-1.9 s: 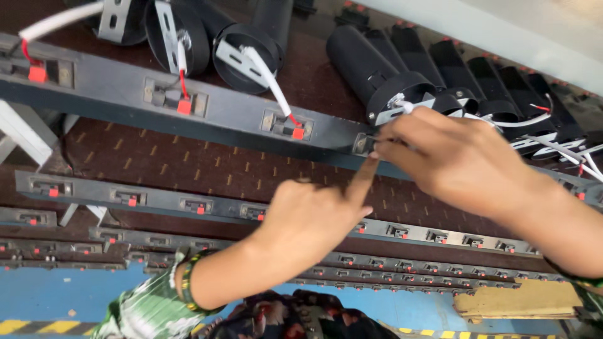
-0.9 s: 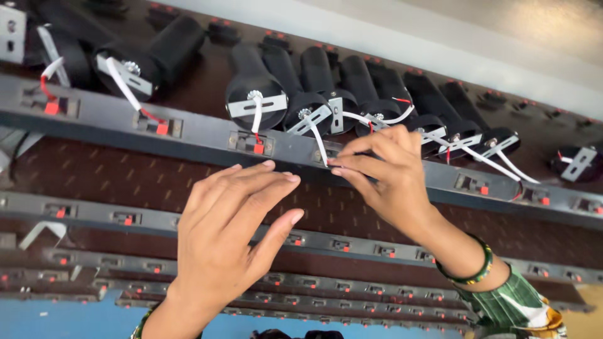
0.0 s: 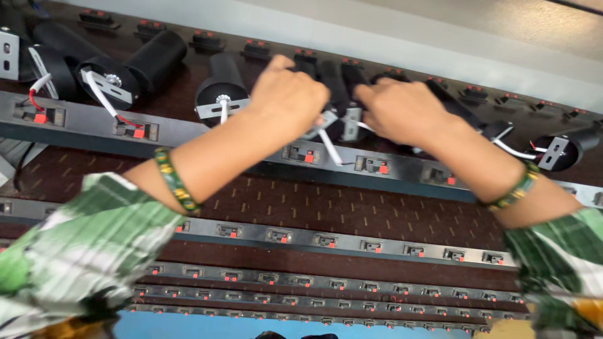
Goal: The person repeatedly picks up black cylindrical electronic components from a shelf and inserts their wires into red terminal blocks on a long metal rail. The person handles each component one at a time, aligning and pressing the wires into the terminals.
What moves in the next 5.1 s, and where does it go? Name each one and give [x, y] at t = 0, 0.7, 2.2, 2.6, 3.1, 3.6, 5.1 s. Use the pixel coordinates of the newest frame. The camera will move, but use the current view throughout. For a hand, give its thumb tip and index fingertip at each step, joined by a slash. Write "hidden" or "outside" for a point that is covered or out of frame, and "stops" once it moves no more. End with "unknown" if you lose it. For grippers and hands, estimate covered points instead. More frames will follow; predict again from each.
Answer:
black cylindrical spotlight: [306, 85] [316, 102] [317, 102] [317, 103] [312, 104] [302, 103] [300, 102]
left hand: [318, 123]/[305, 110] [319, 119]/[310, 98] [288, 184]/[306, 160] [287, 184]/[306, 157] [293, 199]/[296, 163] [293, 190]/[297, 158] [323, 163]/[328, 134]
right hand: [364, 116]/[367, 98] [344, 156]/[343, 149] [324, 154]/[334, 147] [320, 154]/[332, 147] [321, 158]/[331, 149] [314, 156]/[314, 148] [438, 150]/[439, 137]

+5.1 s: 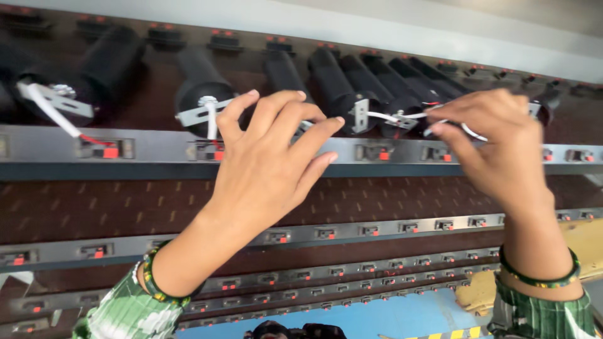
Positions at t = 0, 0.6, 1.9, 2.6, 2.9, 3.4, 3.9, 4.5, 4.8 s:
black cylindrical spotlight: [339, 91] [360, 94] [367, 100] [371, 101] [368, 101] [363, 98] [361, 98] [361, 88] [359, 82]
left hand: [330, 156]/[334, 124] [382, 162]/[380, 136] [367, 184]/[374, 155] [365, 193]/[367, 157] [363, 188]/[365, 154] [360, 187]/[366, 153] [358, 189]/[366, 155] [402, 146]/[403, 122] [389, 129]/[371, 122]
right hand: [439, 127]/[439, 114] [401, 129]/[390, 126] [388, 151]/[397, 146] [406, 158]/[403, 150] [398, 159]/[395, 148] [379, 150]/[386, 143] [374, 151]/[383, 143] [476, 128]/[485, 110] [455, 126]/[457, 111]

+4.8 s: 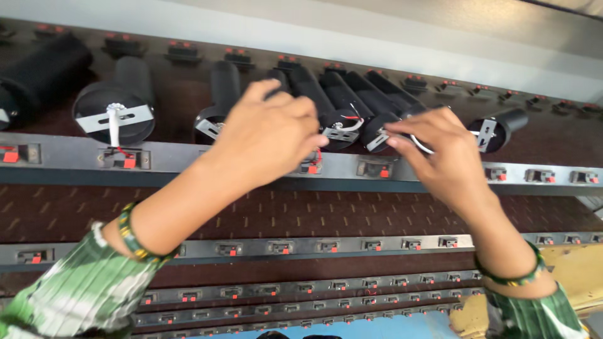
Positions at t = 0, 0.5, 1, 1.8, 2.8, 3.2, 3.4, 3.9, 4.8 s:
black cylindrical spotlight: [280, 94] [288, 114] [275, 101] [284, 114] stops
black cylindrical spotlight: [322, 106] [321, 109] [354, 121] [374, 122] [372, 122] [371, 121] [371, 120] [369, 121] [378, 121]
black cylindrical spotlight: [353, 106] [353, 106] [353, 106] [353, 106] [353, 106] [353, 106] [353, 106] [353, 106] [393, 117]
left hand: [321, 142]/[306, 134] [318, 192]/[311, 172] [335, 133]/[318, 110] [370, 224]/[374, 185] [364, 218]/[376, 175] [361, 215]/[370, 176] [360, 208]/[369, 177] [362, 220]/[368, 181] [444, 210]/[439, 186]
right hand: [391, 141]/[393, 126] [359, 132]/[357, 130] [397, 135]/[398, 139] [395, 171]/[399, 165] [391, 168]/[394, 166] [382, 173]/[387, 168] [383, 173]/[386, 169] [387, 176]/[388, 164] [458, 171]/[445, 166]

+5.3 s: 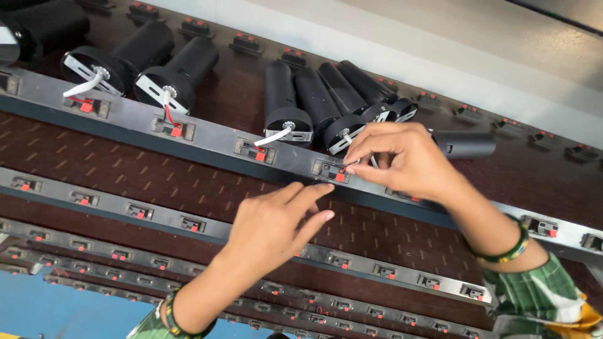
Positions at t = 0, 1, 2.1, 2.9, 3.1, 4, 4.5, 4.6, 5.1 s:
black cylindrical spotlight: [285, 105] [285, 105] [285, 105] [285, 105] [285, 105] [285, 105] [264, 80] [235, 85] [248, 94]
left hand: [330, 212]/[328, 187] [336, 179]/[335, 167] [328, 204]/[339, 181] [318, 209]/[325, 181] [318, 205]/[326, 177] [317, 202]/[327, 178] [299, 133]/[284, 127] [288, 119]/[269, 104] [365, 141]/[368, 142]
right hand: [353, 169]/[348, 160] [357, 173]/[353, 170] [353, 181]/[358, 176] [348, 178]/[349, 168] [345, 176]/[346, 168] [343, 179]/[340, 172] [437, 163]/[443, 154] [434, 166]/[440, 158] [412, 166]/[409, 152]

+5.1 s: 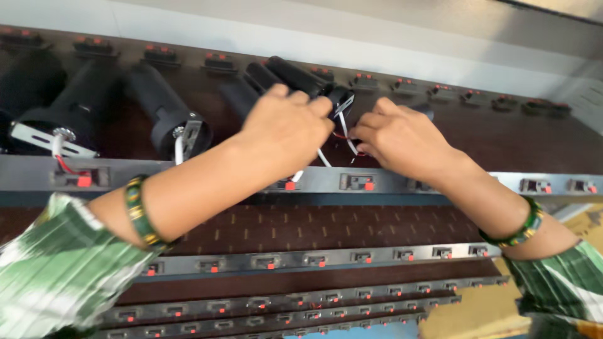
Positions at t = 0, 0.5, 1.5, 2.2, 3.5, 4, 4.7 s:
black cylindrical spotlight: [273, 83] [273, 83] [291, 92] [331, 105] [347, 119] stops
black cylindrical spotlight: [407, 122] [427, 116] stops
left hand: [311, 136]/[314, 136] [314, 147]/[310, 134] [312, 123]/[305, 96] [342, 136]/[336, 129] [346, 212]/[367, 187] [340, 217]/[369, 188] [341, 212]/[370, 186]
right hand: [363, 150]/[356, 136] [398, 159]/[391, 148] [356, 152]/[346, 154] [377, 135]/[372, 129] [385, 180]/[393, 175] [389, 182]/[398, 180] [387, 186]/[396, 183]

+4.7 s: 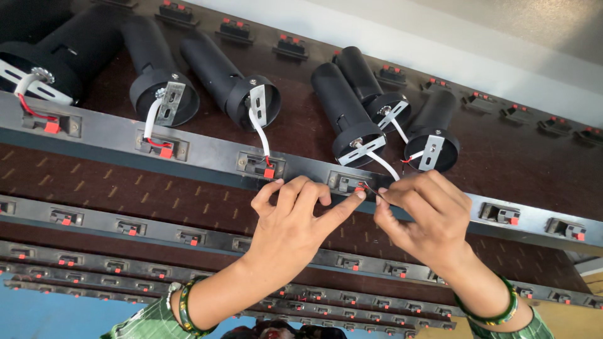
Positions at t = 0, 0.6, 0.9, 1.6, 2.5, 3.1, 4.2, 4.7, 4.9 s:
black cylindrical spotlight: [347, 113] [347, 113] [347, 115] [349, 115] [321, 105] [318, 100] [315, 113] stops
black cylindrical spotlight: [373, 89] [373, 89] [373, 89] [373, 89] [373, 89] [370, 92] [443, 130] [445, 141] [454, 143]
black cylindrical spotlight: [434, 134] [434, 134] [434, 134] [434, 134] [450, 135] [497, 142] stops
left hand: [323, 215]/[359, 194] [323, 216]/[360, 194] [327, 219]/[344, 190] [314, 214]/[343, 192] [335, 129]/[346, 134] [317, 161]/[319, 142] [469, 177]/[462, 175] [465, 176]/[455, 172] [463, 184]/[452, 178]
right hand: [380, 197]/[389, 196] [379, 194]/[386, 196] [373, 191]/[379, 187] [361, 188]/[364, 187] [445, 139]/[438, 113] [428, 163]/[408, 152] [462, 180]/[453, 174] [465, 177]/[452, 173] [461, 182]/[456, 179]

